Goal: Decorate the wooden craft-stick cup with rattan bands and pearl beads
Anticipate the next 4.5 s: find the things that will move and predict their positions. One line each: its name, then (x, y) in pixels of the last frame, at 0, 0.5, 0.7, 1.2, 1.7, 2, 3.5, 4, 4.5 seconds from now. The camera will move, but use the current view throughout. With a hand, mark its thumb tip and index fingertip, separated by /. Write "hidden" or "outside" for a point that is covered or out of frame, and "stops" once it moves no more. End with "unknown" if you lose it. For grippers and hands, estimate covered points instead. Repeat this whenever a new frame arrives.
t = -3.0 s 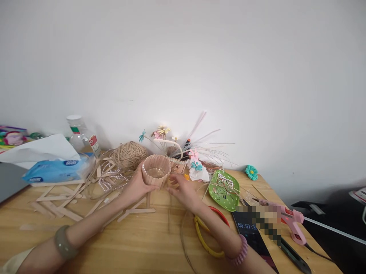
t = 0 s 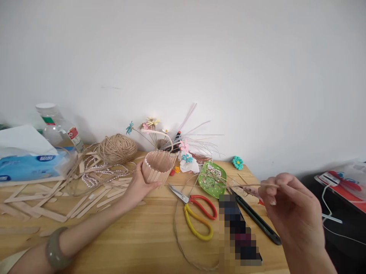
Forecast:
cut length of jute twine: (176, 232) (178, 234) (192, 256) outside outside outside outside (68, 258) (92, 234)
left hand: (159, 181)/(145, 160) (150, 182)/(149, 164) (192, 201)/(190, 179) (201, 228)/(192, 220) outside/(211, 245) outside/(212, 273) (85, 196)/(80, 206) (77, 194)/(75, 205) (100, 207)/(96, 215)
right hand: (273, 180)/(278, 189) (215, 190)/(215, 189) (196, 192)/(193, 194) (226, 241)/(220, 245) outside outside unknown

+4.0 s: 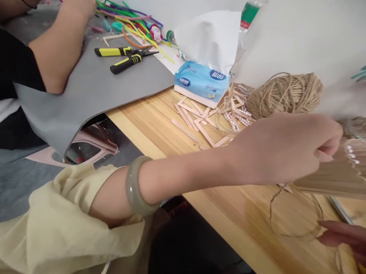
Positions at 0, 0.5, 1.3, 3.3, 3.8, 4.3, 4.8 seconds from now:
cut length of jute twine: (292, 228) (354, 239) outside outside outside outside outside
left hand: (300, 149)/(315, 169) (364, 201)/outside outside/(347, 231) unknown

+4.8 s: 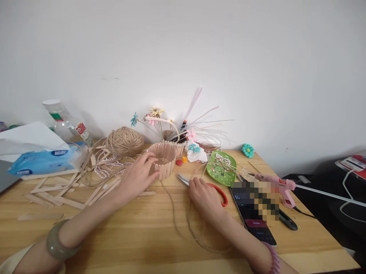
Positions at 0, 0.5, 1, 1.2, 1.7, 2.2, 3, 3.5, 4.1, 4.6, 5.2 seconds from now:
cut length of jute twine: (192, 231) (193, 233) (188, 227) (186, 227) (186, 224) (188, 226) stops
left hand: (158, 170)/(157, 162) (158, 170)/(159, 161) (154, 171)/(162, 157) (144, 167)/(154, 151) (146, 168)/(153, 153) (146, 173)/(151, 168) (154, 181)/(155, 184) stops
right hand: (199, 188)/(192, 189) (196, 192)/(189, 193) (188, 191)/(184, 193) (184, 188)/(179, 188) (178, 186)/(171, 188) (177, 183)/(174, 183) (178, 187)/(173, 187) (176, 187)/(172, 188) (178, 187)/(173, 188) (177, 188)/(172, 189) (176, 187)/(171, 185)

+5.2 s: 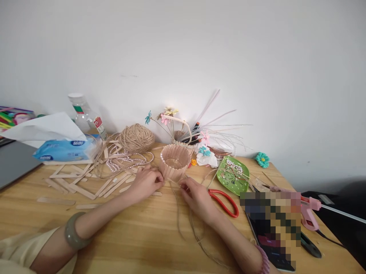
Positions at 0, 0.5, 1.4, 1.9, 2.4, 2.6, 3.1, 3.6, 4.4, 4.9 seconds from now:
cut length of jute twine: (194, 234) (195, 235) (196, 233) (194, 228) (197, 232) (194, 224) (191, 219) (191, 222) stops
left hand: (162, 181)/(162, 185) (162, 178)/(162, 182) (151, 168)/(158, 169) (152, 168)/(158, 169) (165, 163)/(172, 161) (172, 170)/(181, 164) (172, 167)/(176, 168) (172, 174)/(176, 168) (174, 167)/(175, 170) (171, 166)/(175, 169)
right hand: (184, 190)/(179, 187) (185, 188)/(181, 188) (184, 185)/(182, 187) (183, 186)/(181, 188) (188, 179)/(187, 183) (190, 173)/(188, 175) (185, 170)/(182, 172) (184, 172)/(182, 174) (182, 162)/(181, 166) (183, 163)/(182, 168)

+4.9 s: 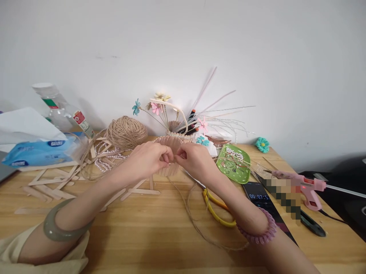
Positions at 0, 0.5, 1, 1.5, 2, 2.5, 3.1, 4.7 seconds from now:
wooden craft-stick cup: (170, 153) (170, 153) (170, 153) (170, 153) (170, 153) (170, 155) (173, 161) (171, 158)
left hand: (167, 161)/(171, 163) (167, 161)/(173, 163) (166, 161)/(171, 164) (166, 161)/(169, 165) (168, 162)/(173, 162) (153, 153)/(158, 156) (168, 170)/(168, 167) (117, 169)/(123, 161)
right hand: (179, 156)/(179, 161) (182, 166)/(181, 170) (183, 163)/(182, 166) (188, 157)/(183, 160) (192, 168)/(191, 172) (200, 166)/(196, 169) (190, 166)/(186, 160) (180, 186)/(180, 189)

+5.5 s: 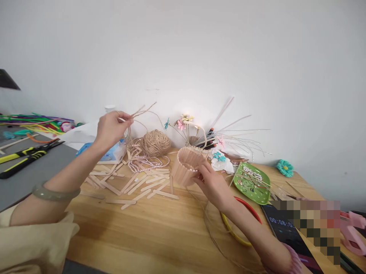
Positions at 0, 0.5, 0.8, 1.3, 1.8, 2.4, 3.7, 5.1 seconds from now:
wooden craft-stick cup: (189, 166) (213, 173) (192, 171) (190, 170) (190, 169) (188, 167) (188, 173) (190, 174)
loose tangle of jute twine strands: (130, 133) (137, 152) stops
left hand: (134, 121)/(135, 116) (178, 187)/(181, 191) (166, 187)/(169, 189) (173, 178)/(174, 165) (189, 180)/(178, 152) (188, 177)/(176, 152) (188, 154)/(187, 155) (190, 156)/(187, 154)
right hand: (196, 176)/(196, 176) (222, 185)/(225, 187) (201, 183)/(197, 174) (215, 197)/(217, 197) (221, 166)/(217, 161) (210, 172)/(205, 169) (193, 154)/(194, 156) (191, 155)/(194, 158)

